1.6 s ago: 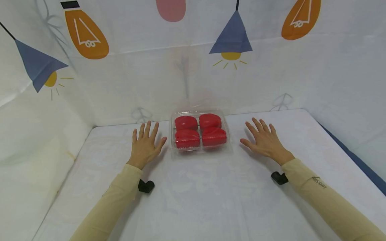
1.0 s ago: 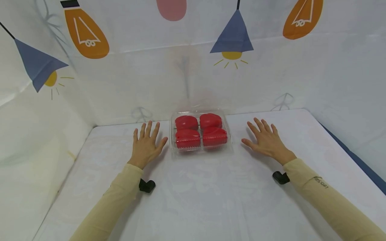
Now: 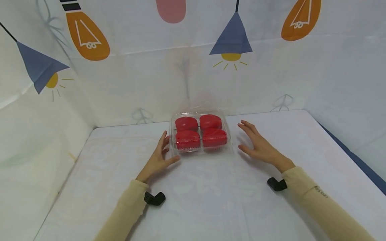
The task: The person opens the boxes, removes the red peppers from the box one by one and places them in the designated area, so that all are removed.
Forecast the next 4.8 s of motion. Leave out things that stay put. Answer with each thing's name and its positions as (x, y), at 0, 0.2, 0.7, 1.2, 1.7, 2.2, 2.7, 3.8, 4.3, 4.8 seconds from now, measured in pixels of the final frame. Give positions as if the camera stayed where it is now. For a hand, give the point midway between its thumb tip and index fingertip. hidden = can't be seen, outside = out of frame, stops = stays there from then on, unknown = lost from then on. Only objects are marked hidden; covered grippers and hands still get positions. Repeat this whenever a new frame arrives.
right hand: (240, 137) (238, 139) (230, 143) (222, 143) (218, 143) (219, 142) (220, 142) (222, 141) stops

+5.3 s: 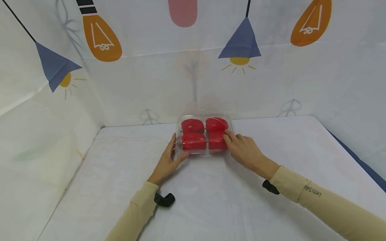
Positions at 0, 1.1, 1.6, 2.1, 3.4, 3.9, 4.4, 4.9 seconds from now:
clear plastic clamshell box: (206, 134) (205, 127) (205, 123) stops
right hand: (229, 143) (236, 107) (233, 99) (230, 101) (226, 121) (224, 131) (220, 138) (219, 142)

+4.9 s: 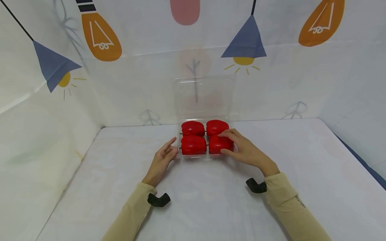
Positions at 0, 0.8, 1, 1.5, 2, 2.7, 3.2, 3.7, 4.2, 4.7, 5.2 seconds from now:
right hand: (221, 145) (222, 147) (221, 147) (221, 146) (222, 145) (222, 146) (222, 143) (221, 144) (224, 140) (225, 138) (228, 135)

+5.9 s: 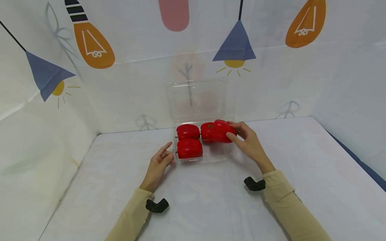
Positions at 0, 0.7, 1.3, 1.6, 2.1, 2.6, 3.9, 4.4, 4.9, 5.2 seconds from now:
red bell pepper: (223, 132) (229, 128) (230, 124) (232, 124) (238, 126) stops
right hand: (230, 131) (236, 127) (240, 124) (242, 124) (247, 125) (248, 128) stops

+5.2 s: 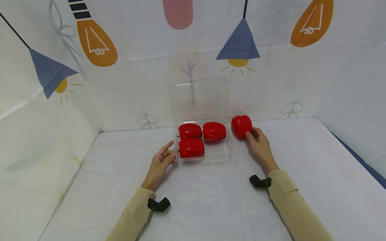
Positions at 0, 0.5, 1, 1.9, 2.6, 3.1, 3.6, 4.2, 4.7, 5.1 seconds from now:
right hand: (251, 130) (252, 130) (254, 129) (258, 127) (253, 125) (246, 126) (237, 129) (226, 132) (219, 134) (215, 133)

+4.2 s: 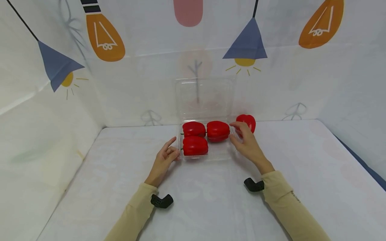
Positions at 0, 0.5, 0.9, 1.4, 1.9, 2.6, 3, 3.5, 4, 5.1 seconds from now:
red bell pepper: (218, 131) (218, 131) (218, 131) (219, 131) (218, 132) (219, 131) (220, 130) (224, 127) (229, 123) (242, 118)
right hand: (231, 131) (223, 133) (219, 132) (220, 133) (220, 133) (221, 132) (223, 131) (228, 127) (236, 122) (251, 117)

